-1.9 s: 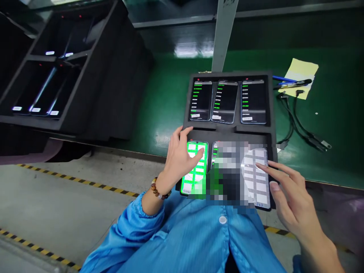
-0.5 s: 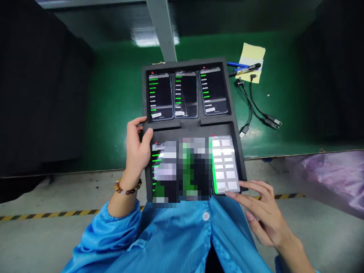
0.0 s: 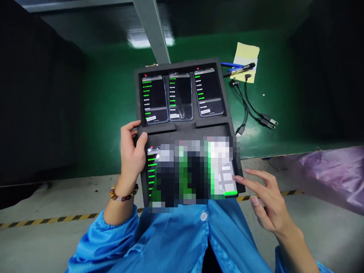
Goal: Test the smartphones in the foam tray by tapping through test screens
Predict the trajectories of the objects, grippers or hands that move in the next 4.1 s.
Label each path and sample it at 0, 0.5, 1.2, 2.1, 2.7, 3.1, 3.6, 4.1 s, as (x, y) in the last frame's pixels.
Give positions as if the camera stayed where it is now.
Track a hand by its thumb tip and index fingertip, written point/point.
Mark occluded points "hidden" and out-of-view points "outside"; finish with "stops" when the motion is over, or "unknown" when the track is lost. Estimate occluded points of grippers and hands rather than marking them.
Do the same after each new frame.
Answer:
right hand: (251, 197)/(238, 179) (238, 159)/(226, 143) (230, 153)/(219, 139) (227, 161)/(215, 145) (239, 207)/(221, 191) (251, 201)/(235, 183) (246, 188)/(232, 172) (243, 182)/(230, 163)

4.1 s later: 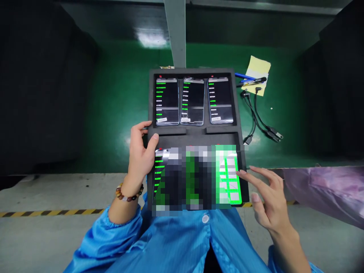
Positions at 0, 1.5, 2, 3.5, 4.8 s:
left hand: (156, 135)/(151, 123) (149, 162)/(157, 159) (172, 190)/(182, 179) (152, 177)/(163, 165) (159, 176)/(154, 149)
right hand: (250, 191)/(239, 172) (251, 179)/(243, 164) (242, 186)/(230, 172) (249, 194)/(234, 182) unknown

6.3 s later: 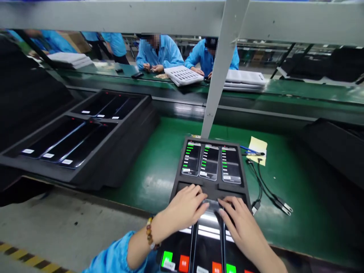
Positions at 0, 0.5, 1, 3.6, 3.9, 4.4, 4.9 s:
smartphone with white label: (179, 241) (179, 241) (179, 241) (188, 224) stops
smartphone with white label: (208, 239) (208, 239) (208, 239) (214, 222) (213, 226) (218, 232) (217, 233)
smartphone with white label: (237, 249) (237, 249) (237, 249) (238, 230) (238, 235) (241, 243) (241, 243)
left hand: (208, 205)/(208, 197) (207, 203)/(208, 201) (207, 202)/(207, 202) (209, 209)/(212, 198) (210, 198)/(209, 193) (215, 211)/(217, 209) unknown
right hand: (222, 210)/(217, 201) (218, 210)/(215, 199) (216, 211)/(215, 200) (235, 221)/(224, 201) (230, 203)/(222, 195) (249, 211)/(237, 199) (250, 231)/(234, 212)

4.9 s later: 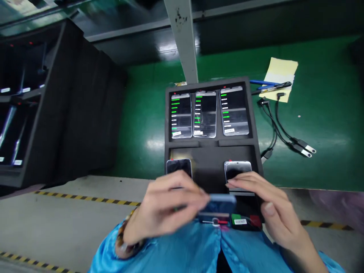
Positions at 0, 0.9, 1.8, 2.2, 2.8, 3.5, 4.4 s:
smartphone with white label: (213, 200) (213, 199) (211, 190) stops
right hand: (253, 198)/(233, 178) (229, 194)/(225, 171) (232, 245)/(214, 229) (267, 215)/(257, 192) (276, 229)/(262, 195) (267, 210)/(248, 185) (261, 208)/(251, 185)

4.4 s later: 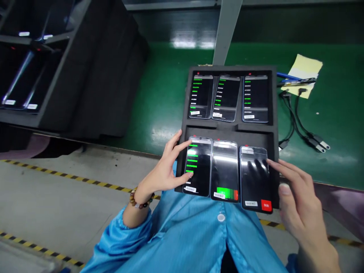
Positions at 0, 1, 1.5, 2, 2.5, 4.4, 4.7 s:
left hand: (192, 173)/(191, 142) (206, 158)/(209, 154) (207, 163)/(207, 154) (206, 163)/(208, 154) (203, 129)/(206, 136) outside unknown
right hand: (280, 187)/(271, 165) (245, 171)/(266, 158) (244, 165)/(265, 157) (245, 167)/(272, 156) (220, 162)/(239, 150) (286, 170)/(290, 156) unknown

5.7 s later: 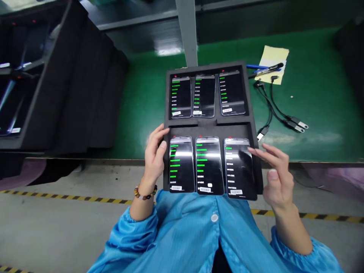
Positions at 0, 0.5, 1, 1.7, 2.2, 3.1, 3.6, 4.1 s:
bunch of black USB adapter cables: (273, 108) (273, 108) (273, 108) (273, 108) (273, 108) (273, 108) (273, 108) (272, 99)
left hand: (166, 144)/(169, 132) (168, 152)/(174, 145) (173, 154)/(175, 143) (168, 155)/(178, 147) (169, 154)/(178, 143) (174, 174)/(169, 145) (176, 177)/(168, 144) (174, 161)/(167, 135)
right hand: (269, 171)/(255, 151) (264, 176)/(244, 164) (263, 185)/(243, 170) (227, 167)/(213, 154) (257, 182)/(241, 169) (254, 177)/(239, 159) (269, 163)/(262, 146) (270, 96)/(278, 97)

